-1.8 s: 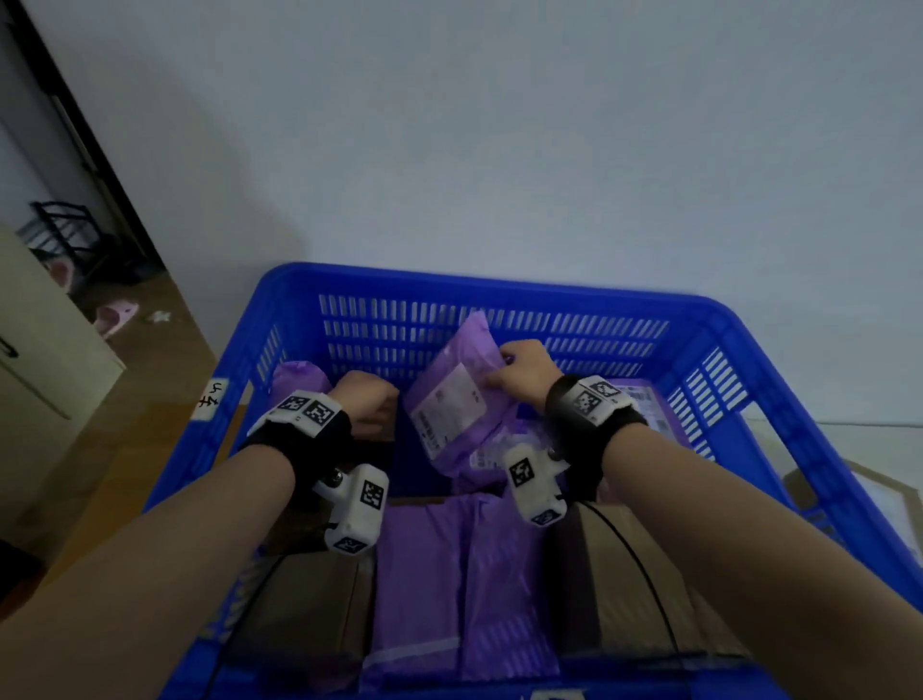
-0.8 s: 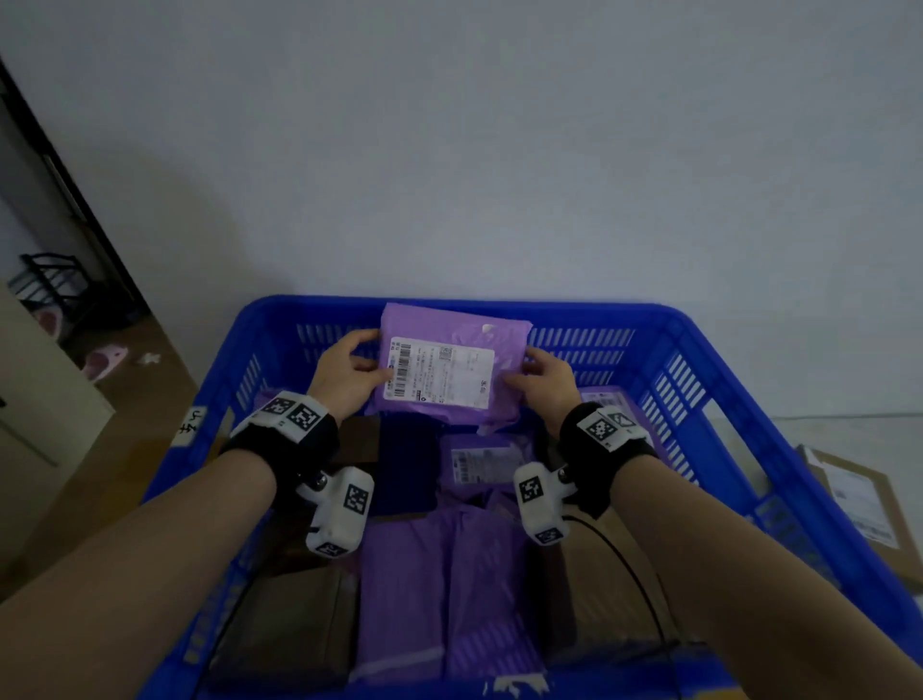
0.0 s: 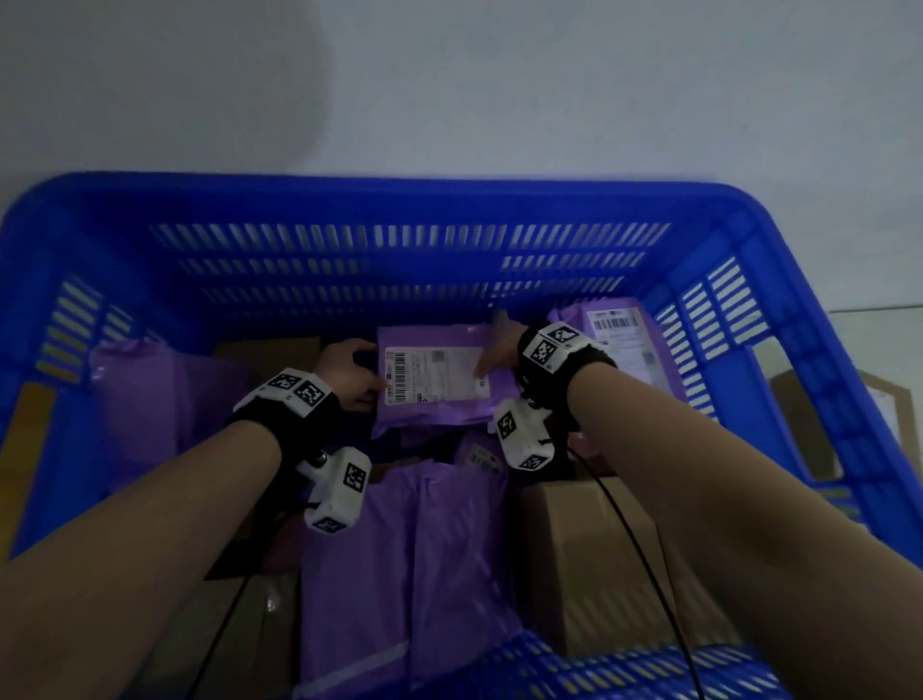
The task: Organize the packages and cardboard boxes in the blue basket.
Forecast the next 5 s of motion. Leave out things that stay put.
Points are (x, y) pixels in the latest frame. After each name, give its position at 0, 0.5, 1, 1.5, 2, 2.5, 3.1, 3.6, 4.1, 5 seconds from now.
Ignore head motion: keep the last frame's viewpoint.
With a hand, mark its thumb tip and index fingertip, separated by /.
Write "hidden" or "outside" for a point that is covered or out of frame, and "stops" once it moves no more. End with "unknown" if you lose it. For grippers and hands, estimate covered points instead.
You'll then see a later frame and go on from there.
purple mailer with white label: (440, 375) (439, 375) (447, 465) stops
plain purple mailer with label: (461, 570) (461, 570) (461, 570) (461, 570) (462, 575) (393, 462) (388, 333) (338, 305) (353, 303) (417, 384)
left hand: (386, 388)/(378, 352) (401, 403)/(395, 370) (385, 401)/(389, 380) (387, 480)/(400, 480) (387, 473)/(405, 467) (371, 388)/(380, 400) (313, 329)/(306, 309) (255, 278)/(261, 281) (241, 283)/(256, 262) (353, 355)/(357, 346)
right hand: (473, 368)/(505, 313) (474, 374)/(488, 370) (450, 366)/(471, 341) (450, 495)/(411, 446) (449, 474)/(436, 453) (467, 339)/(465, 329) (518, 237)/(538, 235) (540, 280)/(527, 184) (495, 257)/(486, 241) (480, 359)/(492, 345)

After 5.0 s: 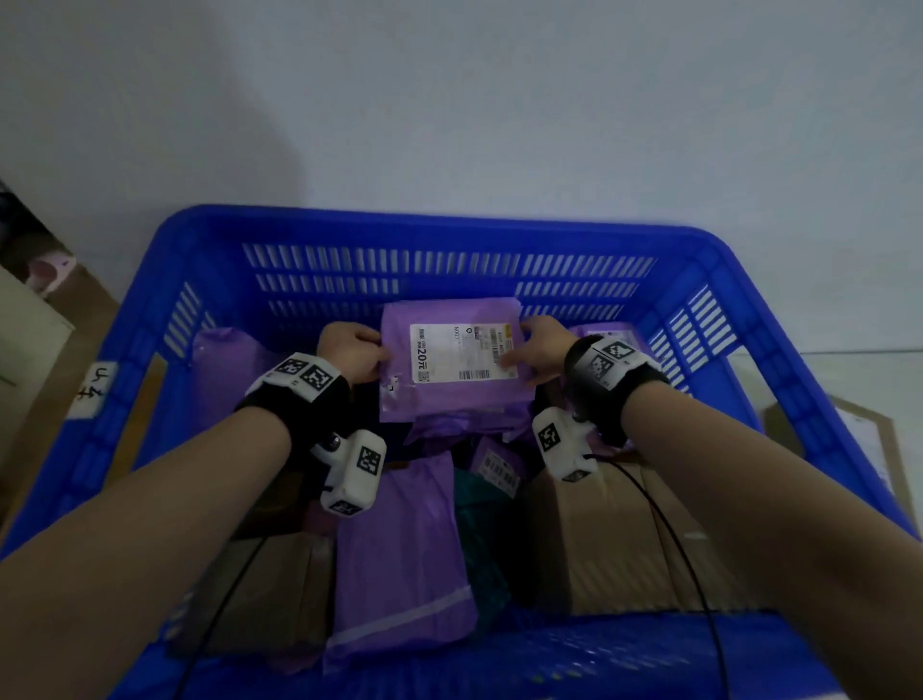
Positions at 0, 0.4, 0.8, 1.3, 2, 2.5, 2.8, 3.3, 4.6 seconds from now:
plain purple mailer with label: (453, 357) (464, 367) (470, 370) (458, 416) stops
purple mailer with white strip: (402, 556) (402, 556) (402, 556) (402, 556) (400, 554) (413, 444) (415, 336) (379, 226) (408, 205)
left hand: (391, 357)/(394, 350) (408, 392)/(416, 376) (419, 393)/(418, 377) (383, 460)/(386, 444) (375, 485)/(374, 470) (385, 381)/(384, 375) (371, 276)/(374, 261) (291, 192)/(290, 193) (323, 192)/(321, 162)
right hand: (497, 363)/(507, 354) (493, 393)/(503, 378) (493, 389)/(508, 382) (405, 451)/(408, 417) (409, 477)/(403, 456) (425, 359)/(421, 350) (414, 253)/(430, 264) (473, 269)/(485, 215) (481, 251)/(473, 240)

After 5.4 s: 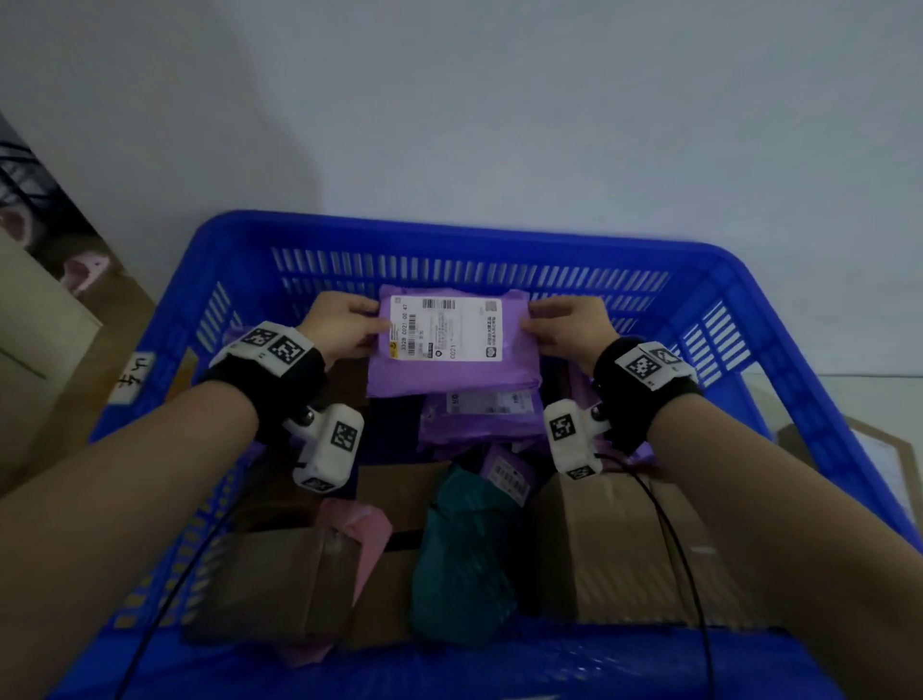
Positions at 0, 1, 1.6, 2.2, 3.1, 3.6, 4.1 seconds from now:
purple mailer with white strip: (453, 341) (485, 391) (482, 396) (482, 396) (482, 396) (482, 396) hidden
teal mailer: (466, 556) (466, 556) (466, 556) (464, 555) (452, 426) (463, 359) (484, 409)
left hand: (390, 325)/(391, 314) (450, 397)/(442, 380) (415, 399)/(421, 385) (390, 411)/(405, 402) (406, 378)/(427, 384) (398, 344)/(398, 321) (427, 383)/(419, 381)
right hand: (521, 326)/(525, 316) (506, 402)/(498, 359) (465, 411)/(447, 380) (457, 474)/(456, 474) (532, 319)/(523, 317) (545, 296)/(540, 277) (546, 398)/(545, 383)

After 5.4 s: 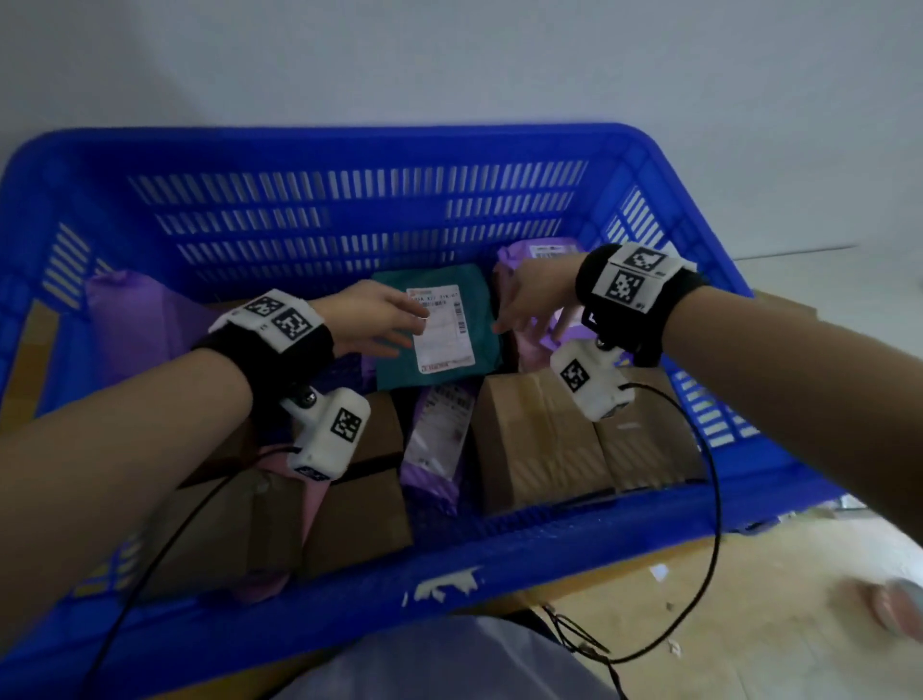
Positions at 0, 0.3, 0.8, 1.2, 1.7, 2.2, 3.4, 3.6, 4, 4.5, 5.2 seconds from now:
small narrow purple package: (437, 440) (437, 440) (443, 444) (458, 453) (453, 456) (418, 417) (310, 298) (311, 305) (329, 330) (322, 334) (345, 343)
left hand: (426, 325)/(429, 314) (474, 356)/(476, 343) (437, 427)/(429, 432) (451, 441)/(440, 440) (442, 443)/(433, 440) (406, 377)/(413, 379) (294, 316)/(283, 288) (293, 330)/(284, 301) (313, 359)/(307, 338) (304, 374)/(318, 354) (390, 304)/(389, 296)
right hand: (491, 327)/(509, 324) (518, 364)/(536, 363) (517, 382)/(527, 369) (518, 385)/(531, 372) (520, 385)/(537, 370) (521, 356)/(538, 358) (355, 321)/(353, 266) (347, 336)/(346, 290) (359, 347)/(363, 321) (355, 348)/(350, 336) (403, 309)/(411, 293)

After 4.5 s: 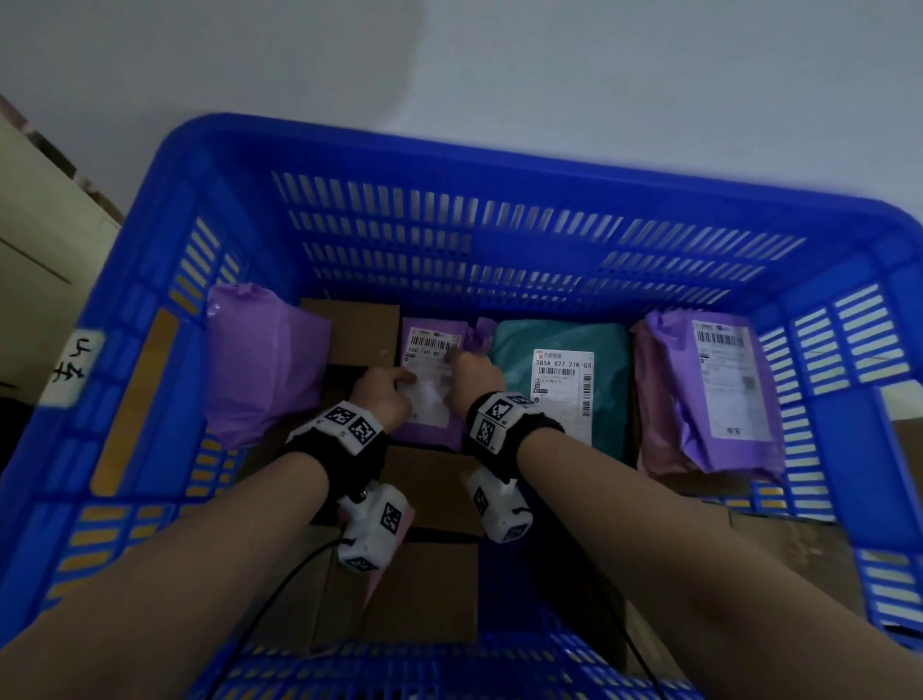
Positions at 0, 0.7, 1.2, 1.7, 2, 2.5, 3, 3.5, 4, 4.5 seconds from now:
flat cardboard box with label: (620, 613) (620, 613) (676, 604) (622, 589) (591, 588) (569, 574) (596, 478) (667, 375) (654, 515) (614, 562)
left hand: (395, 400)/(412, 376) (520, 372)/(516, 355) (688, 535)/(647, 493) (585, 516)/(593, 484) (580, 525)/(555, 508) (591, 509)/(534, 485) (517, 457)/(498, 390) (533, 332)/(538, 280) (542, 442)/(541, 419) (505, 505)/(509, 499)
right hand: (453, 382)/(449, 364) (536, 385)/(542, 357) (692, 508)/(689, 480) (655, 512)/(639, 475) (611, 503)/(597, 479) (634, 498)/(609, 451) (670, 416)/(660, 384) (770, 385)/(749, 317) (785, 460)/(764, 386) (698, 483)/(684, 493)

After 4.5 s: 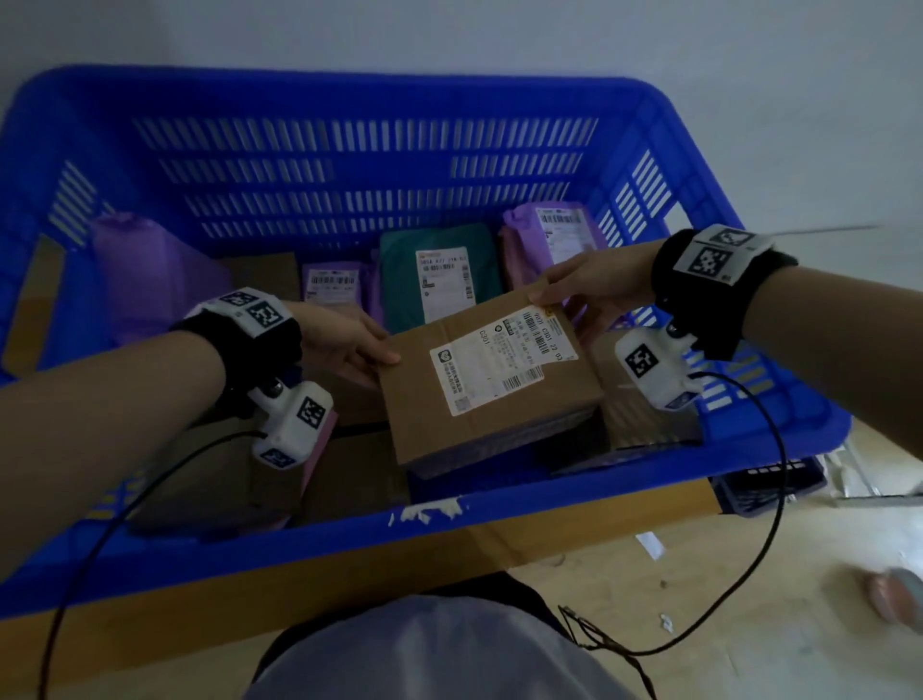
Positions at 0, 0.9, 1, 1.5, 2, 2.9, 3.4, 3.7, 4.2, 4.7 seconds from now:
flat cardboard box with label: (487, 378) (483, 436) (483, 433) (488, 432) (488, 432) (488, 432) (488, 432) (488, 432) (488, 432) hidden
cardboard box with torn label: (642, 411) (642, 411) (642, 411) (642, 411) (645, 378) (639, 348) (610, 266) (539, 177) (472, 297) (490, 402)
left hand: (398, 362)/(406, 364) (419, 379)/(413, 387) (427, 386)/(419, 390) (451, 364)/(441, 358) (611, 354)/(584, 363) (577, 305)/(571, 317) (540, 198)/(507, 213) (505, 143)/(473, 171) (376, 269)/(387, 265) (398, 374)/(398, 364)
right hand: (537, 303)/(531, 316) (531, 376)/(515, 376) (525, 376)/(515, 372) (532, 322)/(521, 322) (634, 315)/(646, 324) (640, 263)/(640, 276) (576, 121)/(568, 161) (477, 60)/(468, 108) (535, 196)/(549, 171) (553, 338)/(533, 335)

